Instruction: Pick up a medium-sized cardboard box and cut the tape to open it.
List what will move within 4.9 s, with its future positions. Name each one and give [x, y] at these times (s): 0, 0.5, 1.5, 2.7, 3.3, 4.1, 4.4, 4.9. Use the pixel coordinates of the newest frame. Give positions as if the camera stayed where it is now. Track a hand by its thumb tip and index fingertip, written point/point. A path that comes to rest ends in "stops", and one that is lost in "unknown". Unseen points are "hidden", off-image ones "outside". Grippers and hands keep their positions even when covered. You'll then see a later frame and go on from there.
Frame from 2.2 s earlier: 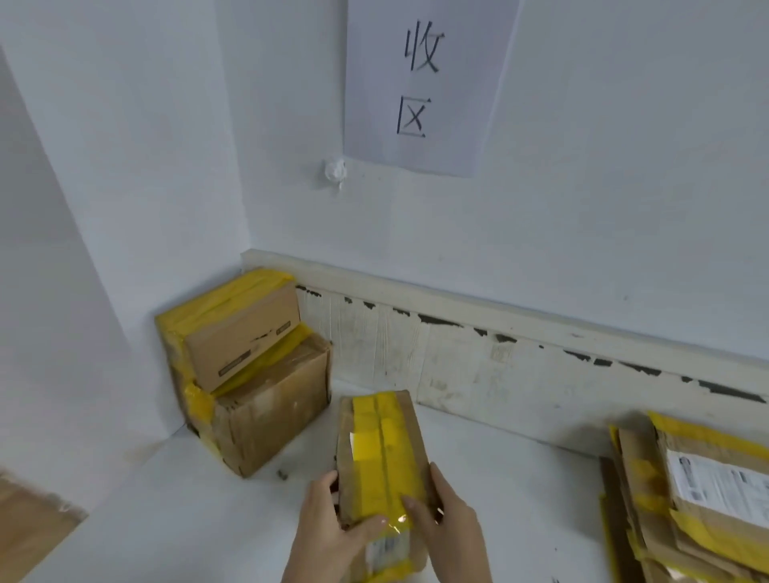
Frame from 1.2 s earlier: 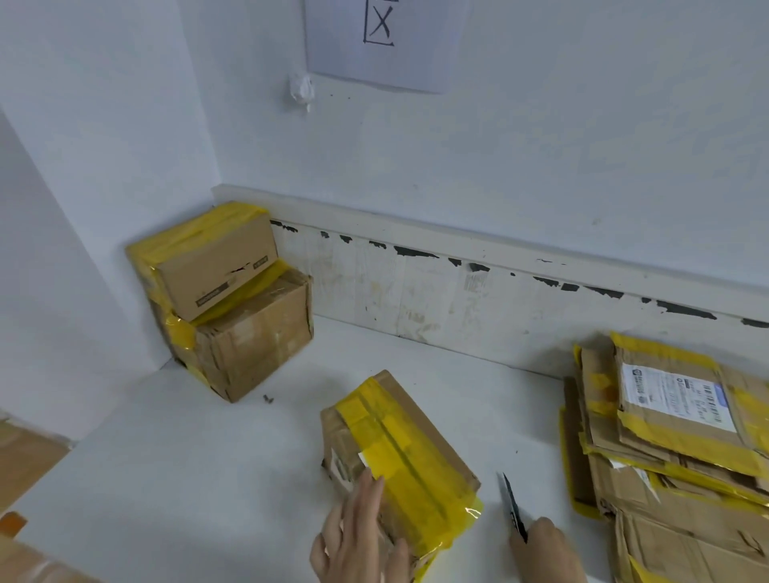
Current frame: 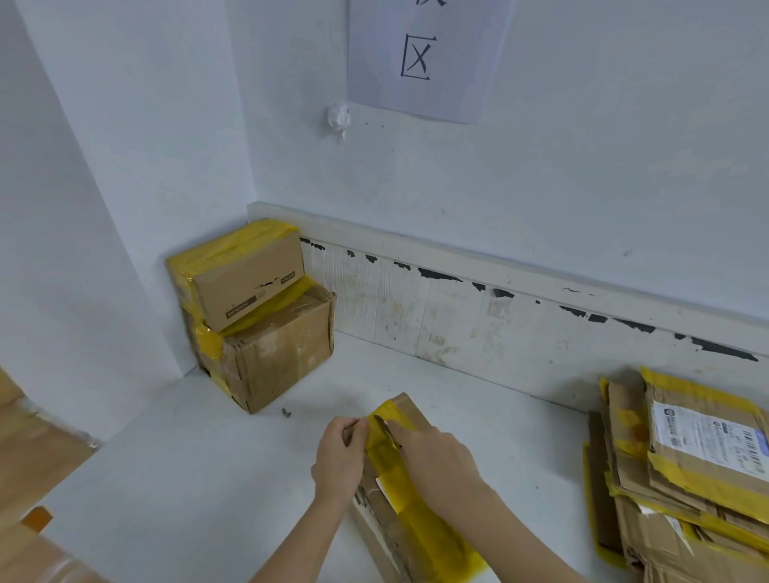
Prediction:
yellow-taped cardboard box with torn label: [406, 499] [403, 495] [392, 502] [396, 505] [426, 532] [405, 485] stops
black utility knife: [388, 434] [416, 483] outside [522, 573] [514, 514] [525, 519] [511, 502] [525, 566]
left hand: [363, 417]/[369, 426] [358, 414]/[362, 422] [382, 447]/[370, 426] [388, 451]/[379, 415] [409, 514]/[381, 451] [401, 441]/[398, 407] [400, 441]/[395, 408] [398, 443]/[393, 412]
right hand: [410, 433]/[385, 404] [455, 508]/[432, 487] outside/[558, 549] [522, 581]/[498, 538] [467, 519]/[489, 461] [515, 522]/[502, 486] [506, 504]/[492, 484] [518, 576]/[496, 535]

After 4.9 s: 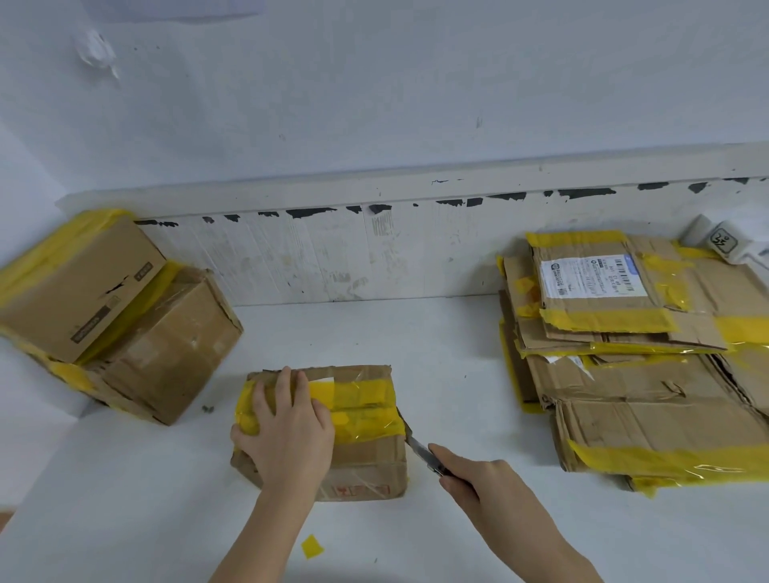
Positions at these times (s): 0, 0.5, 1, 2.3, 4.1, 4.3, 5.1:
yellow-taped cardboard box with torn label: [327, 433] [330, 438] [328, 438] [338, 436] hidden [352, 464] [346, 457]
black utility knife: [433, 460] [479, 440] [465, 430] [442, 459] [442, 459] [450, 455] [470, 445]
left hand: [308, 396]/[300, 368] [328, 407]/[327, 399] [331, 451]/[323, 422] [331, 455]/[322, 407] unknown
right hand: [441, 467]/[417, 440] [488, 450]/[483, 410] [513, 532]/[490, 466] [370, 350]/[361, 350] unknown

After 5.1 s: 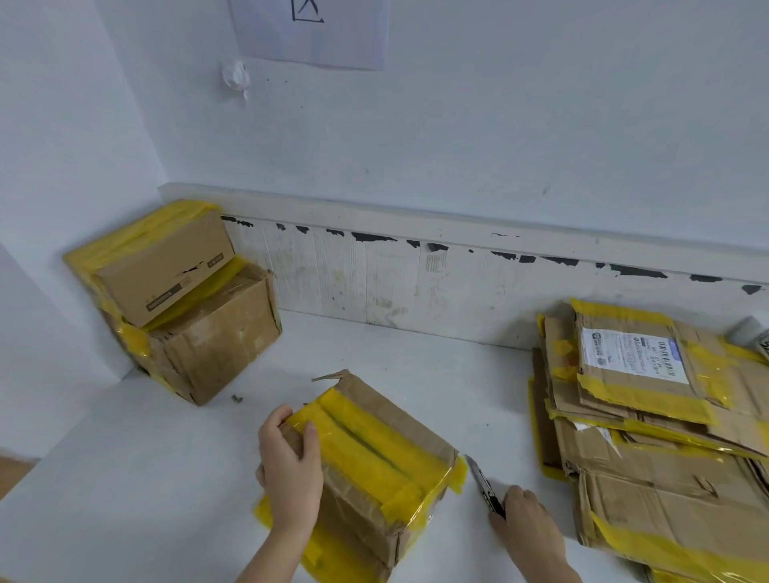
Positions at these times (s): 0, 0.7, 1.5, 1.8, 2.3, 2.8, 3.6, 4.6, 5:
yellow-taped cardboard box with torn label: [367, 475] [357, 475] [362, 478] [372, 484] [363, 471] [373, 465] [375, 471] [374, 465] [348, 475]
black utility knife: [488, 493] [335, 415] hidden hidden [498, 485] [447, 397] [462, 432] [442, 468] [413, 406]
left hand: [308, 420]/[291, 407] [301, 415]/[303, 408] [297, 415]/[302, 408] [343, 394]/[362, 362] [357, 397]/[351, 365] [342, 407]/[345, 373] [349, 401]/[340, 372] [352, 428]/[318, 377] [343, 431]/[338, 424]
right hand: [484, 504]/[505, 501] [382, 417]/[345, 382] [451, 476]/[436, 490] [464, 476]/[428, 456] [532, 502]/[483, 443] [467, 403]/[453, 387] [471, 437]/[456, 430] [408, 487]/[433, 482] [402, 436]/[408, 422]

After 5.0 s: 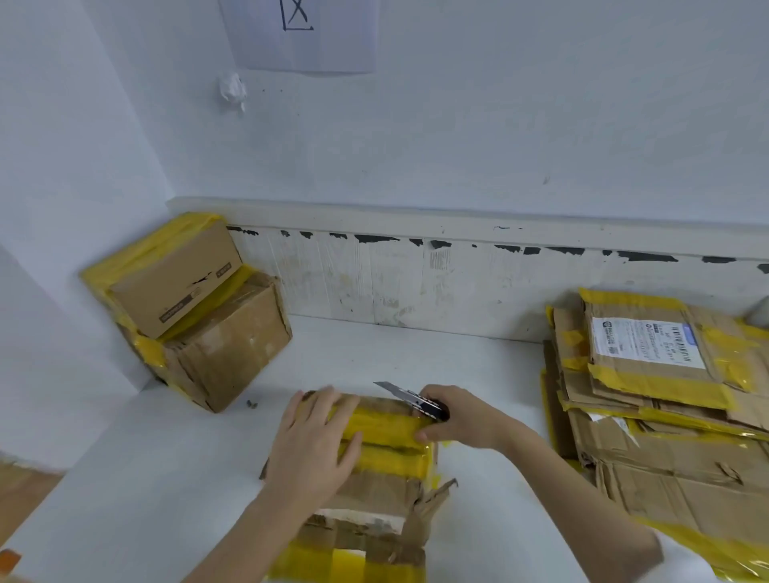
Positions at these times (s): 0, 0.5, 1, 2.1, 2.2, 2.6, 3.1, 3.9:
yellow-taped cardboard box with torn label: [361, 475] [369, 462] [368, 458] [390, 460] [384, 454] stops
black utility knife: [421, 404] [455, 410] [437, 402] [496, 468] [485, 467] [486, 456] [506, 511] [506, 511]
left hand: [353, 431]/[349, 425] [361, 405]/[353, 369] [358, 407]/[349, 371] [355, 420]/[337, 384] [361, 427]/[336, 390] [367, 434]/[338, 397] [364, 444]/[351, 429] [351, 445]/[341, 446]
right hand: [413, 434]/[418, 420] [462, 412]/[457, 431] [448, 402]/[446, 407] [498, 478]/[497, 448] [489, 480]/[494, 466] [507, 521]/[509, 510] [380, 423]/[405, 365] [426, 406]/[408, 366]

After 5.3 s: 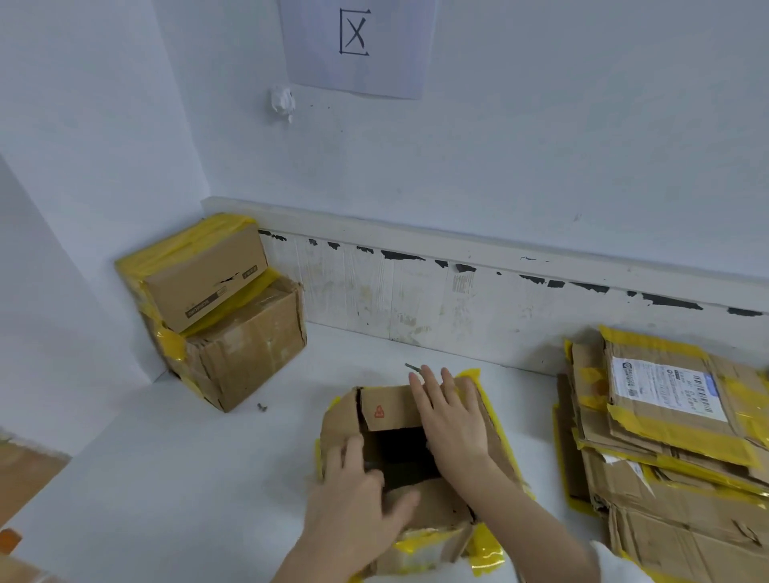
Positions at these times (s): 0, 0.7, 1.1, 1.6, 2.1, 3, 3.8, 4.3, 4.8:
yellow-taped cardboard box with torn label: [408, 469] [431, 492] [412, 493] [418, 468] [448, 435] outside [728, 354] [672, 416] [672, 416]
left hand: [413, 481]/[388, 476] [386, 537]/[362, 495] [324, 499]/[304, 486] [325, 415]/[300, 390] [309, 399]/[270, 384] [648, 360]/[629, 310] [621, 407]/[611, 404] [518, 383]/[514, 363] [134, 301]/[122, 286]
right hand: [430, 439]/[420, 368] [455, 389]/[479, 409] [492, 371]/[472, 401] [447, 430]/[445, 411] [487, 398]/[491, 381] outside [698, 396]/[714, 373] unknown

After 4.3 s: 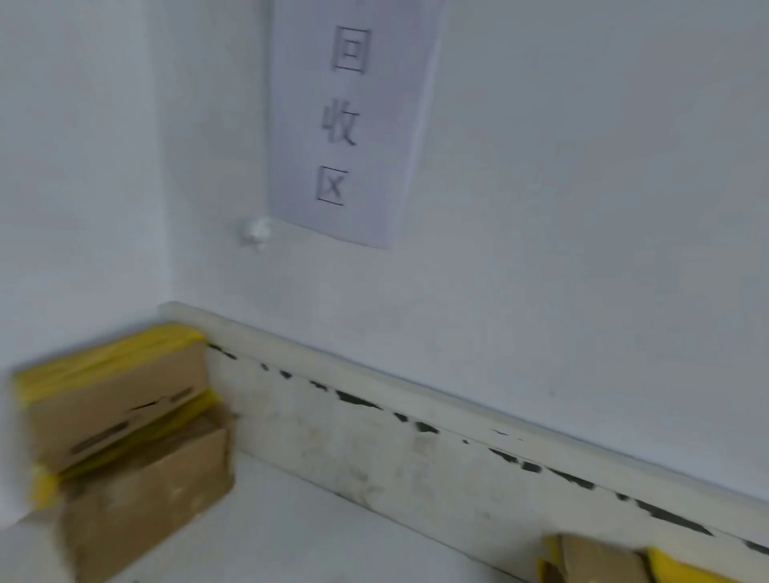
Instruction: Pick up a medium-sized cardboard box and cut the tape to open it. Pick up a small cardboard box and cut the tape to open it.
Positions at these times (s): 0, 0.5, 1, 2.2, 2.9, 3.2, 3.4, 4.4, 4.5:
narrow yellow-taped cardboard box: [114, 397] [114, 397] [115, 389] outside outside outside outside outside outside
left hand: outside/[484, 557] outside/[0, 410] [29, 365]/[50, 361] outside outside outside/[267, 581] outside/[295, 561] outside outside

